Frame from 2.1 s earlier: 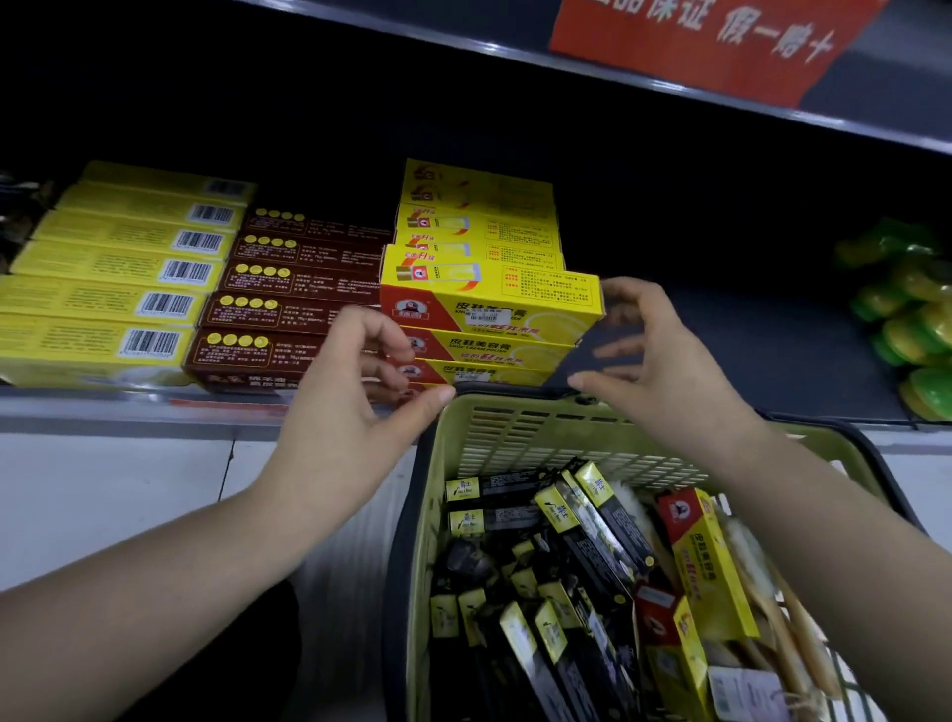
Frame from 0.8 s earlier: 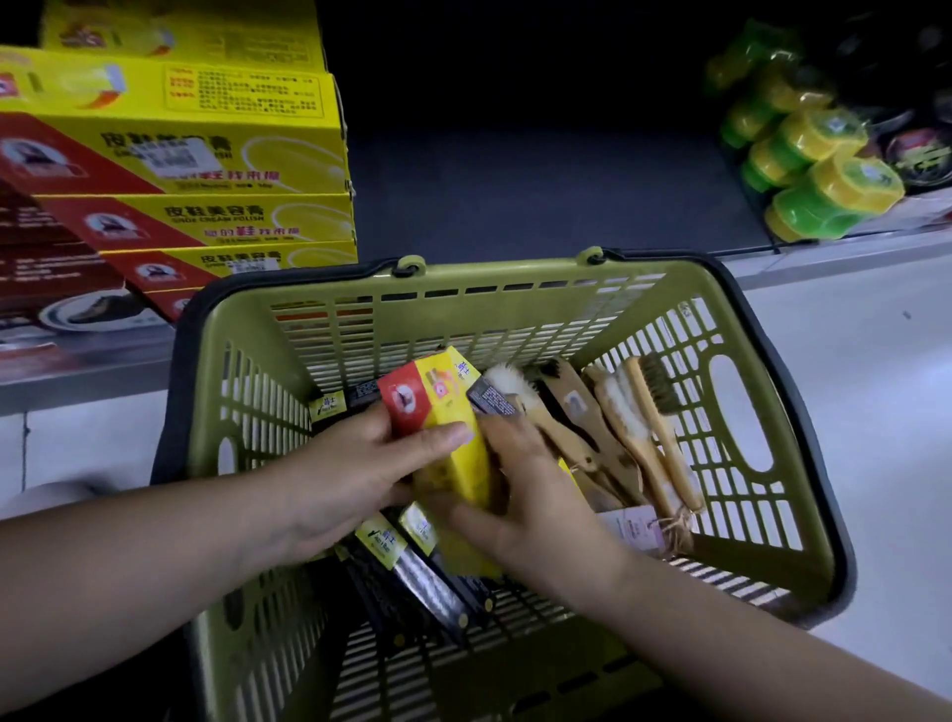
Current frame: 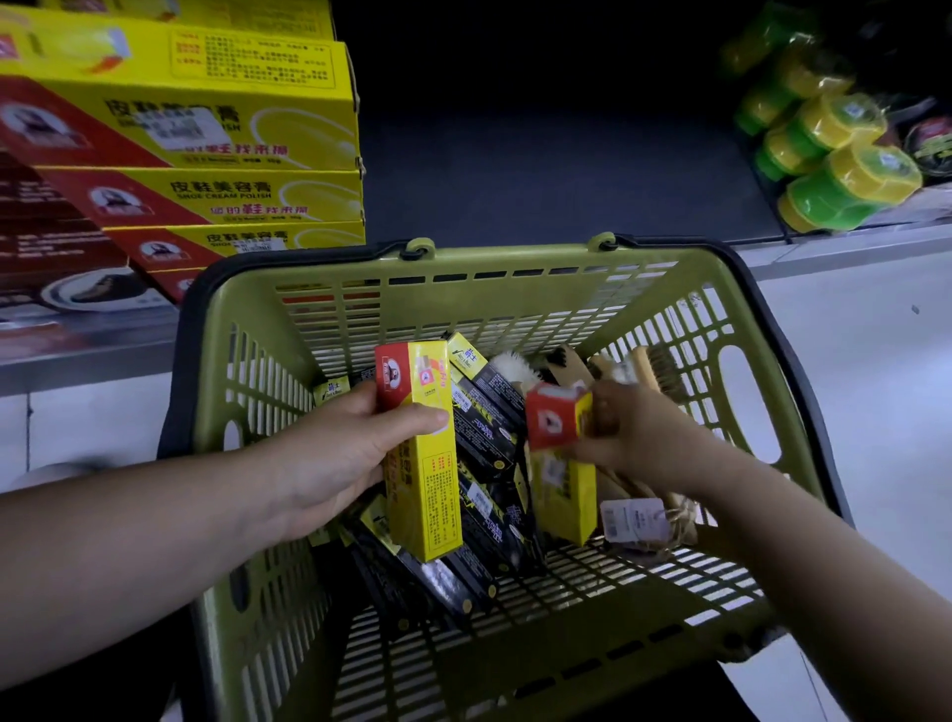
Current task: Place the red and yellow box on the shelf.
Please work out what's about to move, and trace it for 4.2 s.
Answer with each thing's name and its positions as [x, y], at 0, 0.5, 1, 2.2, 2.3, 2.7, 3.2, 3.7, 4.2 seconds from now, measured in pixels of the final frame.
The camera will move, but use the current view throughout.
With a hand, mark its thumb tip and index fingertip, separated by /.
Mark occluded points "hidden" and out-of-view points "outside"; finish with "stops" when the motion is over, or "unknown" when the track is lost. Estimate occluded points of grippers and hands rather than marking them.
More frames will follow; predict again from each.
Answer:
red and yellow shoe cream box: [421, 447] [420, 428] [328, 370] outside outside outside outside outside outside
red and yellow shoe cream box: [562, 462] [471, 382] [528, 153] outside [172, 6] stops
left hand: [450, 420]/[447, 386] [456, 406]/[467, 366] [366, 311]/[395, 277] outside/[59, 70] outside/[64, 74] outside/[68, 16] [69, 127]/outside [123, 174]/outside [108, 179]/outside
right hand: [557, 457]/[565, 429] [453, 490]/[450, 324] [538, 237]/[546, 176] [176, 84]/outside [191, 90]/outside outside outside [204, 140]/outside [298, 175]/outside

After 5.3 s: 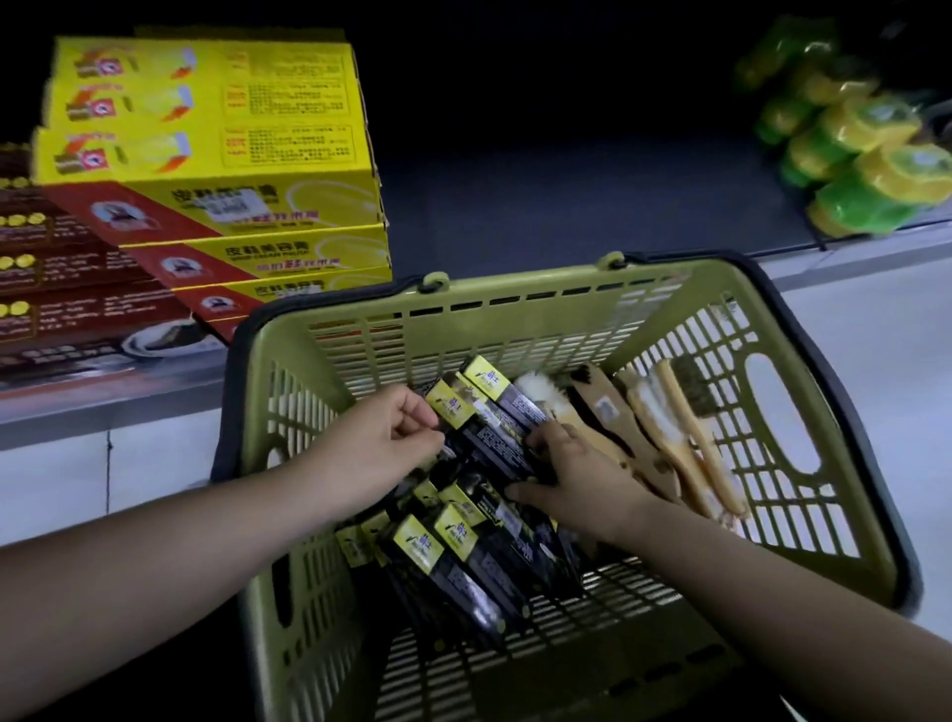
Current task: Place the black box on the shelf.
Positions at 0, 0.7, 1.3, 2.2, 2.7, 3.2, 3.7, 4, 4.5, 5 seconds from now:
black box with yellow end: [476, 432] [442, 432] [450, 442] [447, 433] [461, 429] [426, 440] [352, 387] [254, 406] [324, 410] [431, 386]
black box with yellow end: [509, 399] [509, 399] [509, 399] [509, 400] [508, 408] [460, 428] [402, 374] [299, 392] [368, 392] [471, 348]
black box with yellow end: [492, 414] [492, 414] [492, 414] [492, 414] [499, 415] [505, 415] [543, 356] [466, 322] [524, 327] [591, 224]
left hand: [450, 434]/[442, 425] [469, 417]/[461, 398] [480, 422]/[456, 400] [478, 416]/[466, 402] [485, 413]/[478, 400] [492, 415]/[457, 398] [409, 344]/[416, 326] [327, 354]/[334, 333] [365, 336]/[365, 324] [460, 315]/[474, 337]
right hand: [502, 484]/[523, 440] [503, 529]/[495, 466] [527, 435]/[524, 394] [519, 437]/[528, 386] [490, 442]/[504, 422] [518, 439]/[526, 392] [528, 403]/[530, 391] [465, 368]/[473, 327] [524, 368]/[531, 343] [593, 264]/[601, 226]

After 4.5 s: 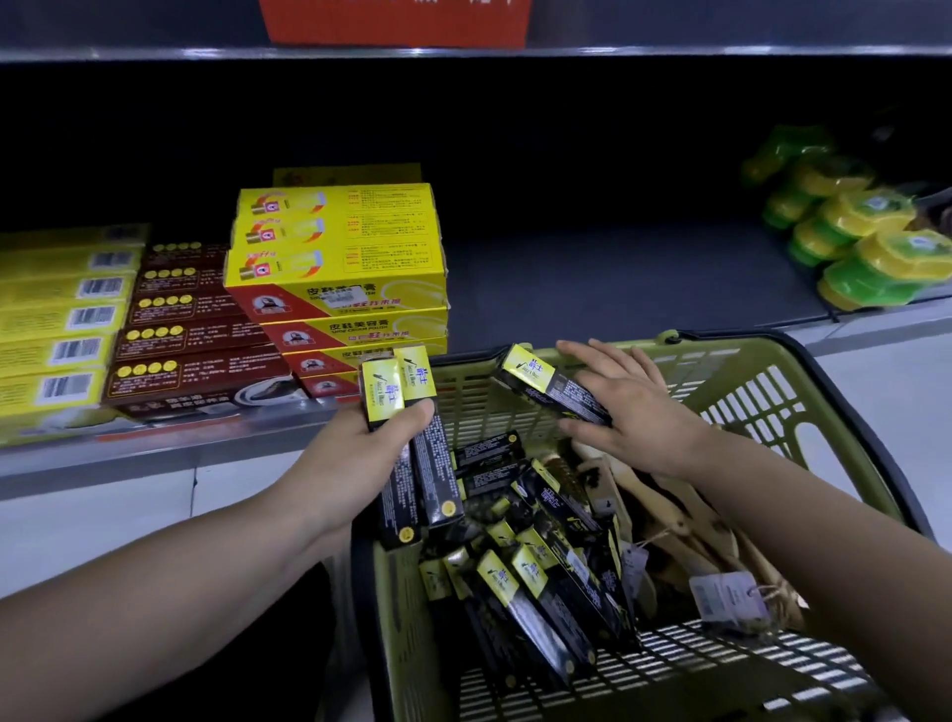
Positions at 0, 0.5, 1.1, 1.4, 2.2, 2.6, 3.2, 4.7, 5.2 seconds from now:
black box with yellow end: [390, 451] [481, 433] [465, 449] [465, 426] [476, 413] [488, 396] [523, 278] [499, 303] [499, 303]
black box with yellow end: [428, 436] [506, 405] [483, 418] [489, 402] [495, 328] stops
black box with yellow end: [553, 387] [608, 304] [501, 349] [507, 344] stops
black box with yellow end: hidden hidden hidden hidden hidden hidden hidden [638, 469] [607, 530]
left hand: [428, 392]/[424, 382] [501, 377]/[512, 395] [483, 393]/[500, 419] [490, 378]/[497, 393] [457, 358]/[468, 402] [492, 357]/[495, 377] [526, 423]/[505, 357] [652, 491]/[630, 470] [650, 486]/[576, 473]
right hand: [554, 422]/[560, 401] [612, 335]/[619, 305] [520, 355]/[498, 326] [496, 354]/[502, 363] [504, 332]/[493, 304] [499, 335]/[494, 301] [545, 281]/[527, 247] [639, 489]/[634, 464] [660, 568]/[652, 515]

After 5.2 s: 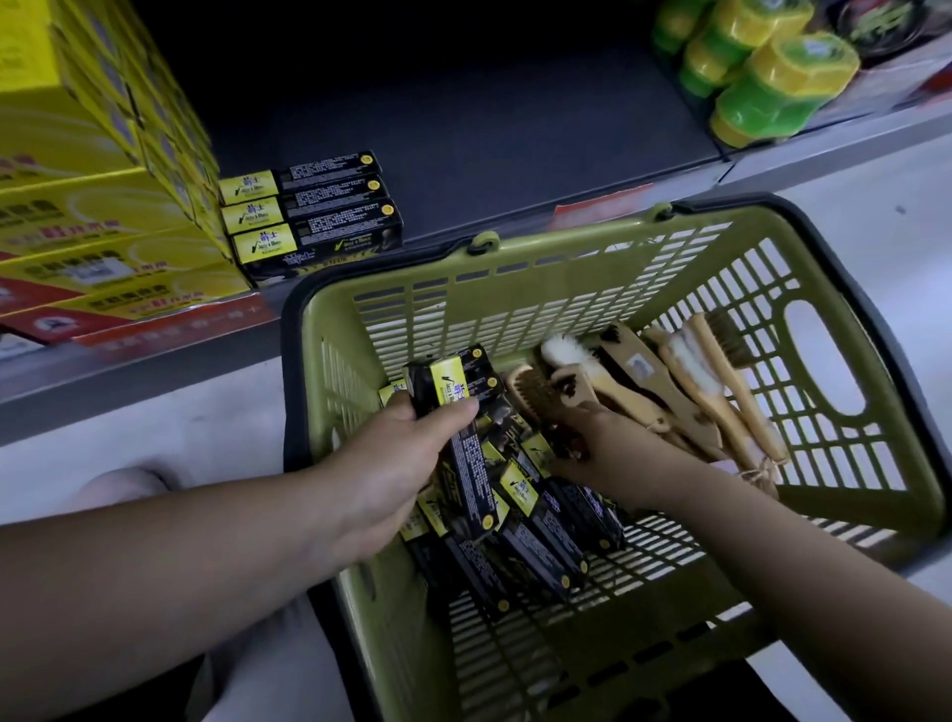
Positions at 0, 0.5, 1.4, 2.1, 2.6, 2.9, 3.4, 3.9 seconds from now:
black box with yellow end: [463, 444] [482, 453] [457, 448] [327, 352] [246, 321] [252, 329] [274, 277] [304, 260]
black box with yellow end: hidden [535, 437] [495, 421] [372, 315] [286, 281] [293, 290] [292, 224] [271, 71]
black box with yellow end: hidden hidden [544, 412] [416, 294] [301, 95] [299, 163] [288, 155] [288, 155]
left hand: [490, 387]/[439, 380] [506, 412]/[491, 396] [501, 409]/[426, 391] [350, 281]/[378, 279] [259, 246]/[286, 272] [267, 255]/[290, 281] [283, 196]/[313, 210] [268, 139]/[328, 194]
right hand: [546, 464]/[539, 409] [518, 377]/[517, 355] [546, 343]/[559, 355] [398, 349]/[384, 257] [329, 98]/[316, 51] [317, 158]/[299, 141] [240, 248]/[243, 207] [307, 64]/[271, 13]

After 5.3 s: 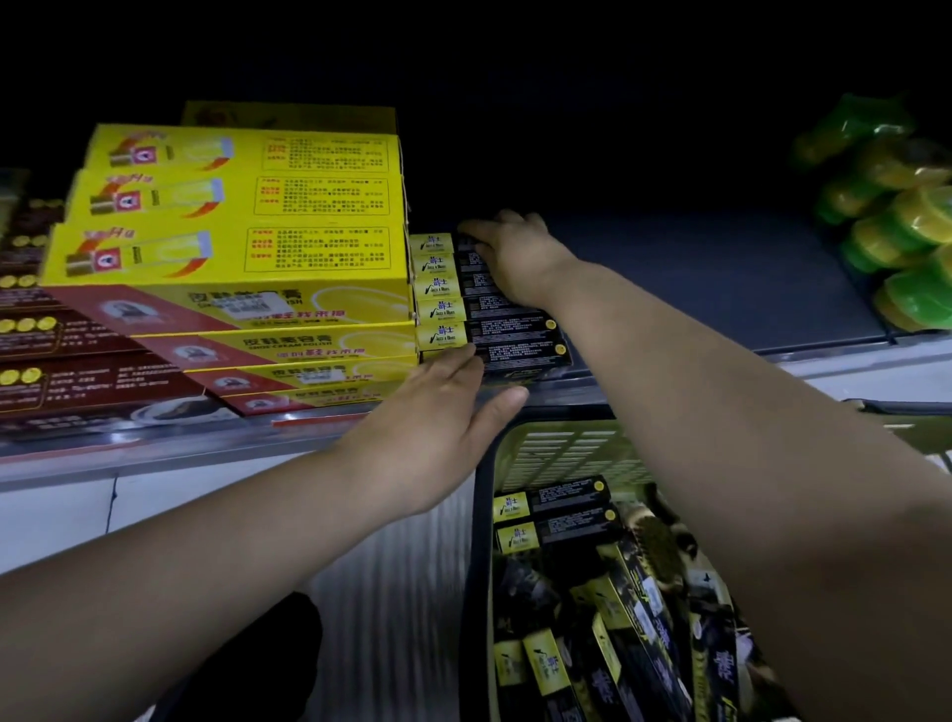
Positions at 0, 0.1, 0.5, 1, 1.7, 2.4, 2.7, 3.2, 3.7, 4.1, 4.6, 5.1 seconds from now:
black box with yellow end: hidden hidden hidden hidden hidden [621, 603] [627, 609] [608, 588] [598, 562] [594, 512] [515, 427] [518, 382]
black box with yellow end: hidden hidden hidden hidden hidden hidden [678, 636] [649, 593] [638, 566] [643, 508] [560, 412] [560, 364]
black box with yellow end: hidden hidden hidden hidden hidden hidden hidden hidden [627, 721] [694, 504] [566, 220] [461, 225]
left hand: [520, 396]/[486, 341] [526, 393]/[489, 338] [616, 481]/[639, 425] [660, 606]/[680, 583] [644, 619]/[670, 605] [665, 616]/[628, 520] [672, 609]/[658, 542] [663, 606]/[644, 570] [665, 563]/[631, 523] [681, 511]/[638, 459] [572, 403]/[551, 385] [564, 348]/[557, 345]
right hand: [494, 256]/[460, 217] [488, 255]/[462, 215] [643, 408]/[614, 406] [607, 628]/[589, 543] [624, 656]/[625, 593] [706, 647]/[711, 592] [688, 579]/[681, 572] [647, 655]/[647, 644] [607, 719]/[623, 642] [672, 533]/[670, 442] [580, 252]/[579, 205] [485, 229]/[464, 200]

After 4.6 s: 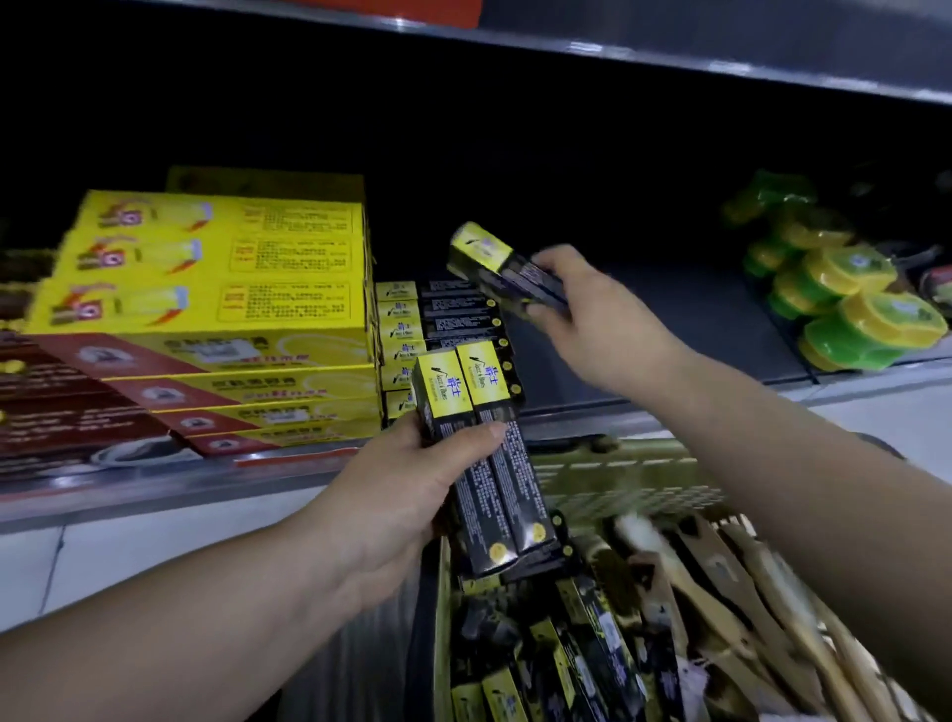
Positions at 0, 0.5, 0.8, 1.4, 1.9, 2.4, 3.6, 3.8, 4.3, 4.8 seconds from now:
black box with yellow end: [466, 460] [470, 419] [465, 422] [402, 492] [419, 498] [473, 408] [453, 353] stops
black box with yellow end: [506, 445] [508, 404] [501, 402] [490, 372] [447, 380] [464, 385] stops
black box with yellow end: [513, 274] [426, 274] stops
left hand: [512, 436]/[500, 421] [509, 388]/[505, 385] [496, 384]/[501, 386] [402, 424]/[420, 453] [413, 425]/[420, 460] [489, 427]/[500, 422] [515, 504]/[537, 457] [545, 565]/[591, 539] [560, 596]/[598, 570] [568, 613]/[601, 584]
right hand: [526, 301]/[525, 261] [448, 278]/[429, 252] [479, 275]/[462, 288] [503, 383]/[485, 335] [459, 391]/[442, 342] [480, 468]/[469, 415] [535, 445]/[515, 361] [584, 548]/[562, 512] [584, 622]/[586, 566] [616, 691]/[591, 590]

